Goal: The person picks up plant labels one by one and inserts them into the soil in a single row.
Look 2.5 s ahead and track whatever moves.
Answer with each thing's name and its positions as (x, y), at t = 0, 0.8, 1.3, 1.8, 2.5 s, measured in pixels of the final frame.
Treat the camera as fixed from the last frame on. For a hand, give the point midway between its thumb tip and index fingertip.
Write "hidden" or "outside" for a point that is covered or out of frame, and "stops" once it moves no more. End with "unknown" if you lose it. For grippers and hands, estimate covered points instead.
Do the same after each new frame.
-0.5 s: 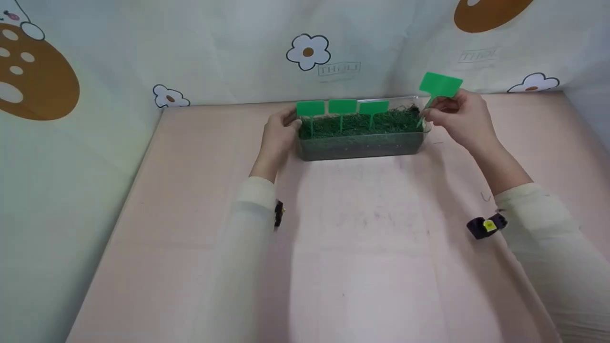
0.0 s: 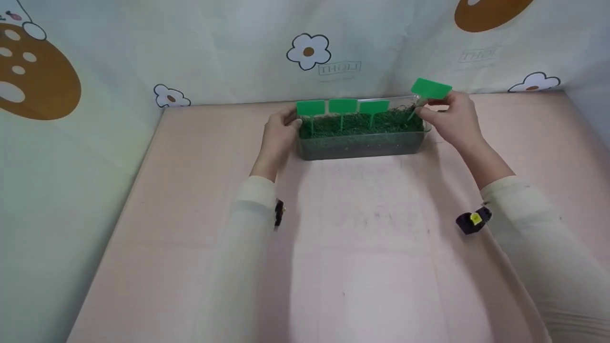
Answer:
green plant label: (430, 91) (412, 97) (408, 102) (404, 102) hidden
right hand: (414, 106) (403, 113) stops

